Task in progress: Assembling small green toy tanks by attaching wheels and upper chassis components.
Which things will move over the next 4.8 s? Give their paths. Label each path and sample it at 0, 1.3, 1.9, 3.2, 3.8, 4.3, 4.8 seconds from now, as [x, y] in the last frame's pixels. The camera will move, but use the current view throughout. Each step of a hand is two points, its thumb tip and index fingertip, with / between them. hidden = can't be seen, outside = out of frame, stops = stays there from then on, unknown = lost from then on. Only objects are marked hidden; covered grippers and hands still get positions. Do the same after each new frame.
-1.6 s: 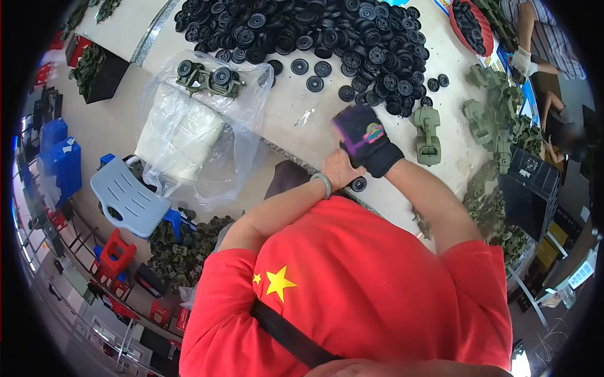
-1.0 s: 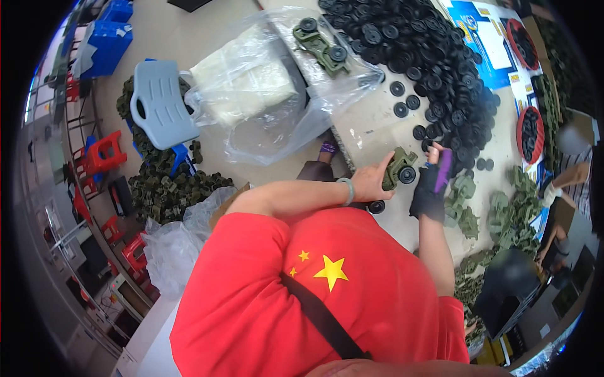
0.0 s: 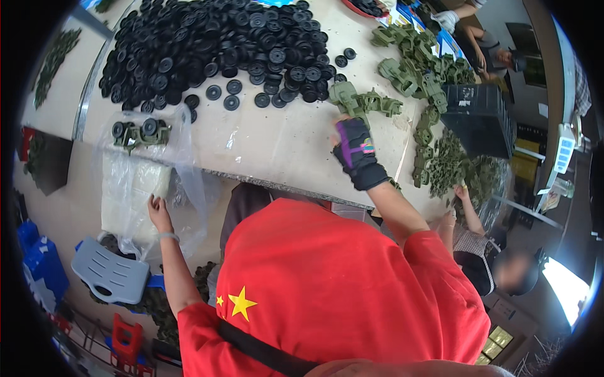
green toy vehicle body: [348, 102] [303, 150] [299, 147] [298, 149] [290, 156] [275, 156] [283, 154]
black toy wheel: hidden hidden [330, 129] [307, 143] hidden hidden hidden
left hand: [160, 199]/[152, 194] [307, 156]/[290, 136] [305, 159]/[286, 132] [302, 157]/[283, 132] [298, 165]/[283, 140] [290, 170]/[283, 149] [297, 165]/[299, 141]
right hand: [333, 139]/[336, 124] [315, 101]/[320, 91] [333, 137]/[328, 125] [302, 141]/[294, 117] [281, 133]/[277, 121] [265, 138]/[256, 123] [300, 145]/[299, 130]

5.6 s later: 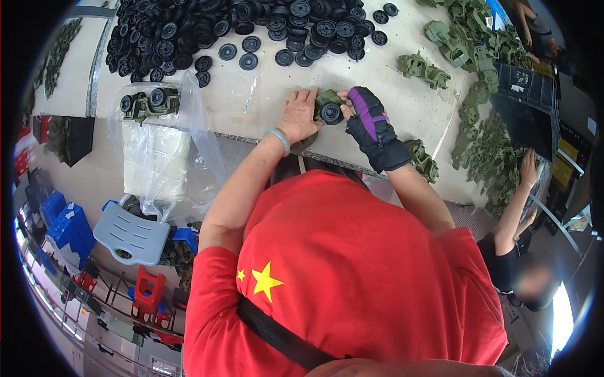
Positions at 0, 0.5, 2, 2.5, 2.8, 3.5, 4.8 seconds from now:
green toy vehicle body: [318, 115] [319, 117] [327, 124] [325, 123] [328, 122] [329, 124] [321, 114]
black toy wheel: hidden hidden [362, 115] [348, 121] [352, 118] hidden hidden
left hand: [318, 124]/[314, 89] [312, 145]/[309, 108] [316, 132]/[322, 113] [314, 131]/[323, 111] [317, 132]/[317, 108] [318, 135]/[317, 116] [331, 126]/[301, 95]
right hand: [346, 108]/[342, 96] [341, 122]/[343, 95] [359, 124]/[359, 105] [354, 129]/[344, 111] [352, 114]/[349, 96] [340, 116]/[335, 103] [355, 81]/[353, 74]

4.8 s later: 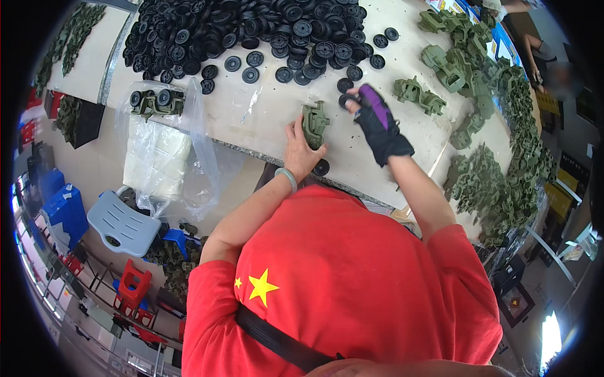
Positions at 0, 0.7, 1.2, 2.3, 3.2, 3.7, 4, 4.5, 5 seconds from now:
green toy vehicle body: [314, 132] [315, 132] [316, 132] [304, 148] [317, 134] [317, 137] stops
black toy wheel: [346, 101] [326, 123] hidden hidden hidden hidden hidden hidden hidden
black toy wheel: [345, 85] [345, 85] [345, 85] [345, 85] [354, 94] [338, 136] [335, 139] hidden hidden
left hand: [323, 144]/[297, 112] [324, 145]/[300, 114] [330, 149]/[302, 113] [300, 128]/[310, 133] [303, 147]/[307, 123] unknown
right hand: [348, 101]/[348, 95] [331, 108]/[332, 99] [309, 105]/[309, 92] [332, 118]/[324, 121] [354, 100]/[353, 91] [340, 135]/[337, 129] [338, 139]/[336, 129] [326, 123]/[323, 111] [318, 133]/[316, 122]

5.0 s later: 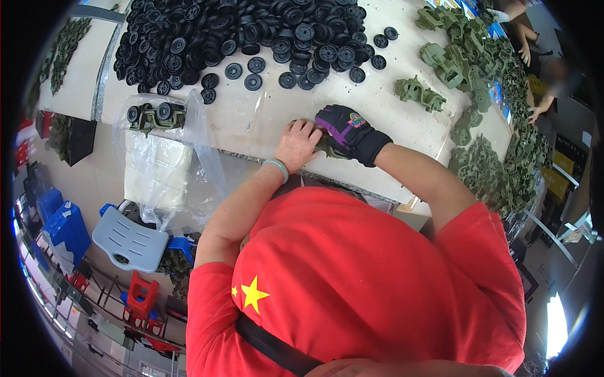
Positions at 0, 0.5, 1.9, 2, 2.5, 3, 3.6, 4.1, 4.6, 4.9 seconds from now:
green toy vehicle body: [327, 143] [327, 144] [313, 137] [312, 138] [313, 137] [311, 138] [312, 138] [267, 154] [182, 188] [175, 151]
left hand: [316, 151]/[318, 133] [314, 150]/[317, 129] [322, 147]/[291, 115] [322, 146]/[291, 115] [323, 147]/[292, 116] [327, 148]/[302, 123] [324, 149]/[297, 115] [259, 152]/[262, 128] [179, 181]/[178, 172] [177, 142]/[171, 145]
right hand: [323, 137]/[321, 126] [324, 135]/[319, 123] [328, 119]/[322, 112] [328, 118]/[323, 111] [326, 106]/[325, 92] [299, 108]/[290, 92] [322, 74]/[320, 79] [340, 116]/[341, 117] [337, 113]/[338, 115] [334, 118]/[337, 118]

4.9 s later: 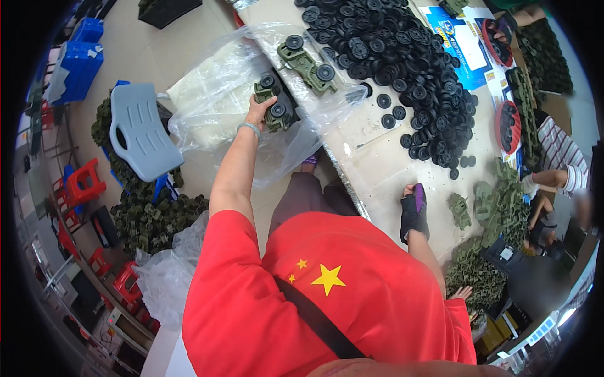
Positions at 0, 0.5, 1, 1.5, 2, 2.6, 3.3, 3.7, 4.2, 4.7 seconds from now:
green toy vehicle body: [272, 102] [219, 112] [196, 111] [201, 117] stops
green toy vehicle body: [460, 210] [460, 210] [460, 210] [460, 210] [459, 211] [413, 200] [393, 189] [392, 190] [396, 196] [390, 199]
black toy wheel: hidden hidden hidden hidden hidden hidden [419, 200] [406, 197] hidden hidden
left hand: [277, 97]/[261, 93] [230, 105]/[204, 97] [222, 129]/[210, 115] [304, 127]/[312, 111] [391, 207]/[403, 204] [394, 204]/[408, 181] [374, 203]/[383, 182] [379, 207]/[382, 187] stops
right hand: [408, 189]/[408, 190] [406, 190]/[406, 192] [407, 192]/[407, 195] [402, 200]/[404, 197] [451, 212]/[467, 204] [437, 196]/[444, 187] [432, 205]/[431, 198] [418, 203]/[418, 198] [420, 190]/[426, 181] [412, 179]/[418, 172]

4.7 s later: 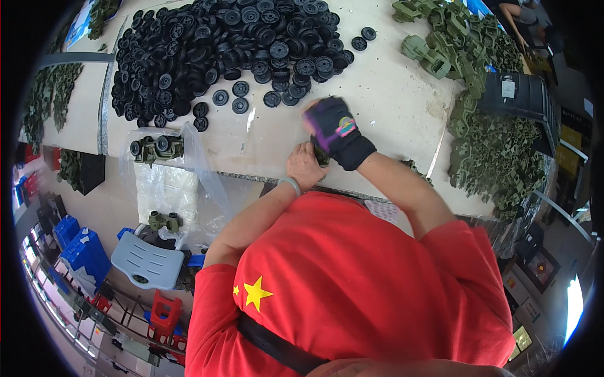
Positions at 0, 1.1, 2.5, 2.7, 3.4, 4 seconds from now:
green toy vehicle body: [320, 151] [303, 141] [311, 152] [312, 153] [301, 153] [298, 142]
black toy wheel: hidden [288, 128] [295, 146] [296, 147] hidden hidden
black toy wheel: hidden hidden hidden hidden [297, 89] [314, 136]
left hand: [326, 166]/[310, 144] [309, 166]/[294, 156] [302, 162]/[301, 144] [303, 163]/[303, 145] [298, 160]/[293, 151] [302, 165]/[285, 143]
right hand: [311, 122]/[310, 110] [317, 65]/[315, 55] [317, 139]/[316, 128] [322, 139]/[318, 129] [312, 85]/[294, 74] [322, 144]/[311, 129]

